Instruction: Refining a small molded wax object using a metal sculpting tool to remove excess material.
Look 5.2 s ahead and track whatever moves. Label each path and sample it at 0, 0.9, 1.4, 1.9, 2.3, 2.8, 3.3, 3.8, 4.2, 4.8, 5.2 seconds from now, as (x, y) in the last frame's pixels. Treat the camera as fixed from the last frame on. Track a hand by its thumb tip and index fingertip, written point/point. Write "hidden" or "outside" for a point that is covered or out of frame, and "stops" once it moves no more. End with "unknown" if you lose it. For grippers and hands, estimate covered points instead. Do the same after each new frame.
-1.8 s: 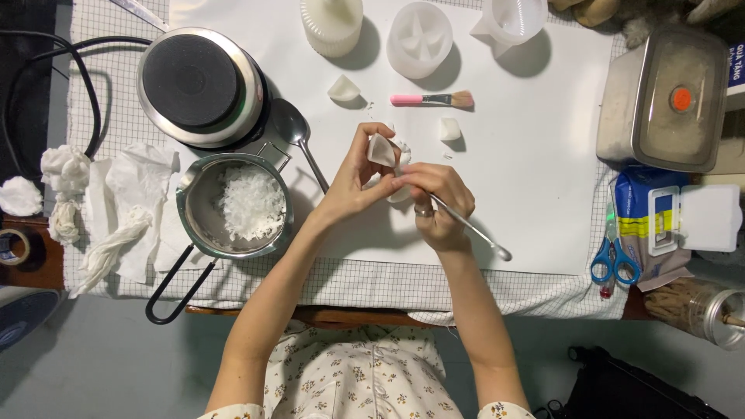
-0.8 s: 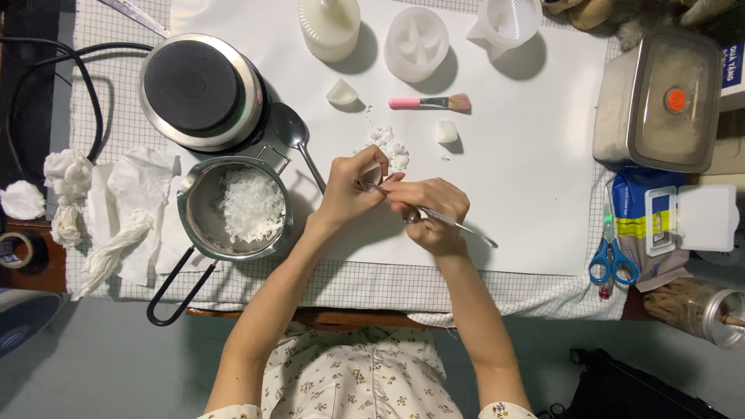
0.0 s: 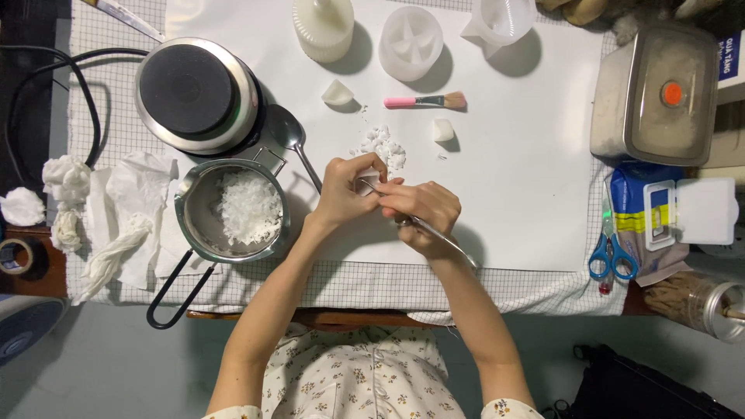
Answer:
metal sculpting tool: (419, 222) (432, 218) (426, 213) (439, 198) (451, 163) (447, 174) (451, 190) (465, 169) (457, 164) (466, 170) (447, 192)
left hand: (397, 187)/(383, 181) (390, 185)/(381, 167) (390, 175)/(379, 165) (386, 177)/(386, 175) (391, 169)/(391, 174) (393, 171)/(386, 176) (390, 168)/(388, 170) (398, 171)/(394, 173) (399, 172)/(393, 178) (394, 161)/(391, 167) (389, 166)/(385, 161)
right hand: (382, 210)/(377, 207) (392, 204)/(388, 200) (395, 204)/(390, 199) (396, 190)/(391, 193) (414, 166)/(405, 179) (404, 179)/(396, 185) (400, 187)/(395, 184) (425, 178)/(409, 183) (418, 178)/(406, 186) (427, 176)/(412, 180) (408, 185)/(398, 188)

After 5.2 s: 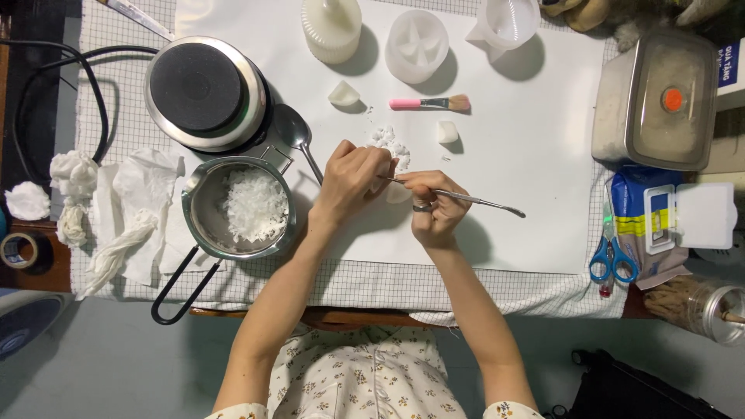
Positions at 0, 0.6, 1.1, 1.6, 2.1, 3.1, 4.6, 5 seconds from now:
metal sculpting tool: (452, 194) (451, 197) (464, 173) (472, 178) (450, 190) (454, 201) (422, 209) (422, 209)
small white wax piece: hidden hidden (387, 176) (391, 156) (385, 163) (376, 160) (377, 166) (375, 170)
left hand: (393, 168)/(389, 163) (381, 151)/(384, 157) (411, 177)/(406, 154) (407, 173)/(406, 129) (402, 173)/(397, 147) (394, 174)/(390, 135) (390, 186)/(393, 158) (385, 191)/(391, 158)
right hand: (413, 187)/(403, 190) (421, 178)/(404, 190) (431, 159)/(415, 169) (435, 156)/(424, 159) (409, 170)/(413, 171) (419, 186)/(411, 180) (393, 192)/(388, 187) (393, 193)/(388, 186)

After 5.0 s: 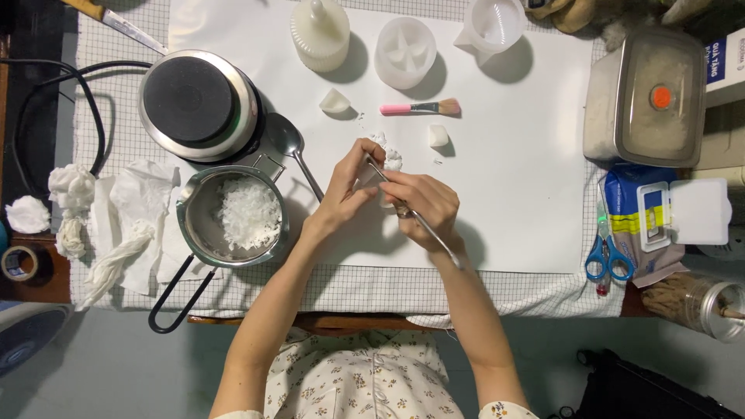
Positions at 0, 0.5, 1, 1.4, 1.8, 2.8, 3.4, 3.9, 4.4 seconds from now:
metal sculpting tool: (412, 209) (404, 220) (409, 221) (423, 208) (446, 191) (447, 188) (459, 188) (454, 185) (487, 175)
small white wax piece: (367, 172) (363, 173) (364, 173) (373, 171) (377, 181) (366, 187) (374, 197) stops
left hand: (377, 193)/(382, 160) (362, 191)/(376, 162) (350, 178)/(377, 158) (389, 186)/(389, 156) (403, 190)/(394, 178) (397, 186)/(392, 200) (374, 181)/(399, 210) (405, 189)/(398, 199) (372, 164)/(399, 202)
right hand: (383, 195)/(378, 188) (377, 205)/(375, 200) (380, 208)/(377, 196) (391, 196)/(387, 186) (406, 179)/(397, 178) (407, 184)/(400, 189) (423, 190)/(412, 192) (414, 184)/(406, 189) (455, 183)/(438, 184)

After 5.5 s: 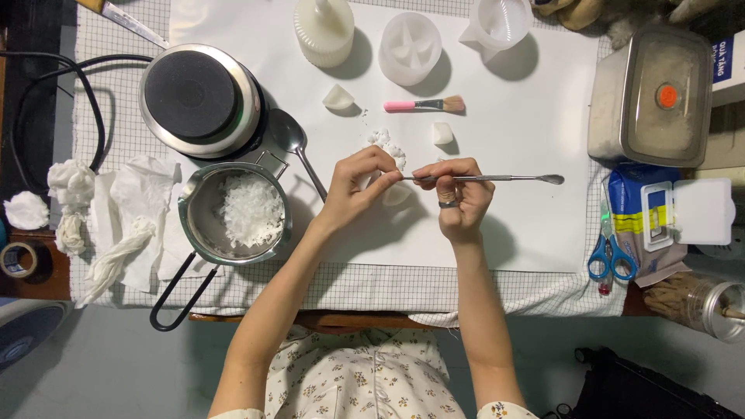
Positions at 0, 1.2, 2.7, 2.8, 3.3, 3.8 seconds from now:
metal sculpting tool: (480, 178) (409, 186) (434, 177) (440, 177) (446, 188) (433, 170)
small white wax piece: (372, 179) (380, 174) (401, 161) (394, 160) (371, 153) (366, 155)
left hand: (401, 174)/(400, 179) (373, 189)/(376, 119) (393, 165)/(406, 135) (375, 148)/(400, 133) (357, 137)/(387, 149) (354, 139)/(384, 151)
right hand: (443, 176)/(433, 175) (372, 186)/(390, 168) (391, 173)/(412, 141) (401, 175)/(424, 143) (441, 174)/(423, 168) (422, 161)/(425, 148)

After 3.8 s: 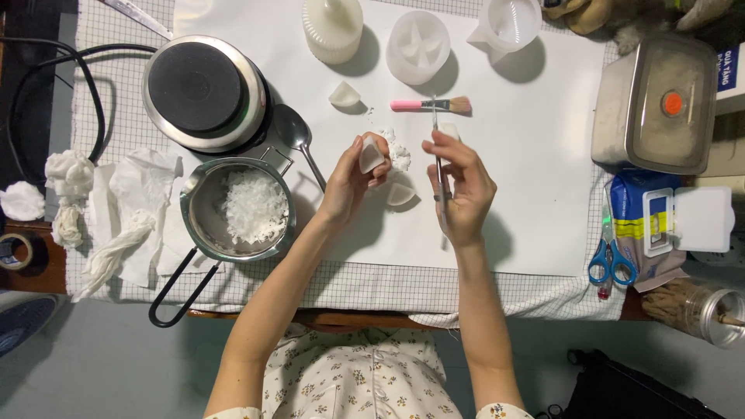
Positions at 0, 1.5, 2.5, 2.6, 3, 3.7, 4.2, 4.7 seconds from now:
metal sculpting tool: (440, 172) (467, 188) (470, 192) (470, 193) (471, 195) (465, 195) (475, 197) (461, 199)
small white wax piece: (371, 155) (386, 169) (378, 171) (377, 171) (381, 177) (382, 169) stops
left hand: (360, 138)/(389, 151) (409, 178)/(397, 156) (408, 184)/(396, 159) (408, 184)/(395, 160) (413, 184)/(402, 170) (414, 184)/(397, 159) (407, 180)/(391, 162) (400, 173)/(383, 158)
right hand: (430, 162)/(432, 150) (434, 185)/(433, 184) (435, 191)/(433, 190) (436, 192)/(433, 191) (437, 195)/(432, 192) (430, 189)/(430, 188) (437, 193)/(437, 190) (431, 192)/(431, 189)

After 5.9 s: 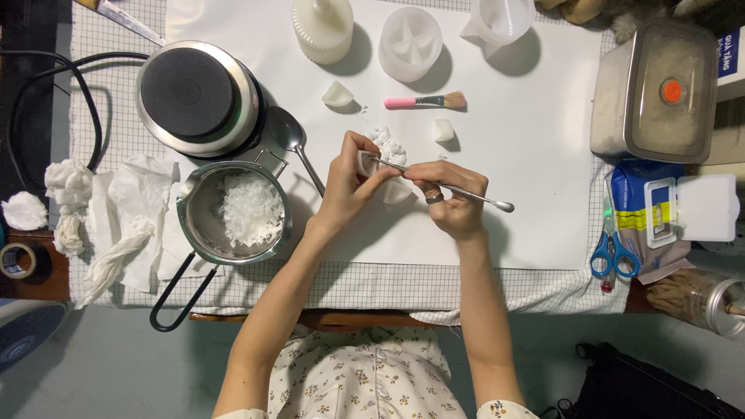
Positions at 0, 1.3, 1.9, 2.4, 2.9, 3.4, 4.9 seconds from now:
metal sculpting tool: (440, 183) (445, 183) (447, 185) (446, 187) (447, 185) (445, 183) (462, 183)
left hand: (395, 171)/(371, 154) (399, 174)/(372, 156) (400, 172)/(376, 155) (399, 173)/(377, 162) (400, 171)/(372, 153) (400, 170)/(376, 159) (391, 157)/(393, 156)
right hand: (414, 174)/(408, 178) (416, 174)/(412, 180) (417, 173)/(412, 181) (418, 174)/(411, 183) (417, 177)/(412, 183) (416, 171)/(410, 180) (439, 172)/(425, 171)

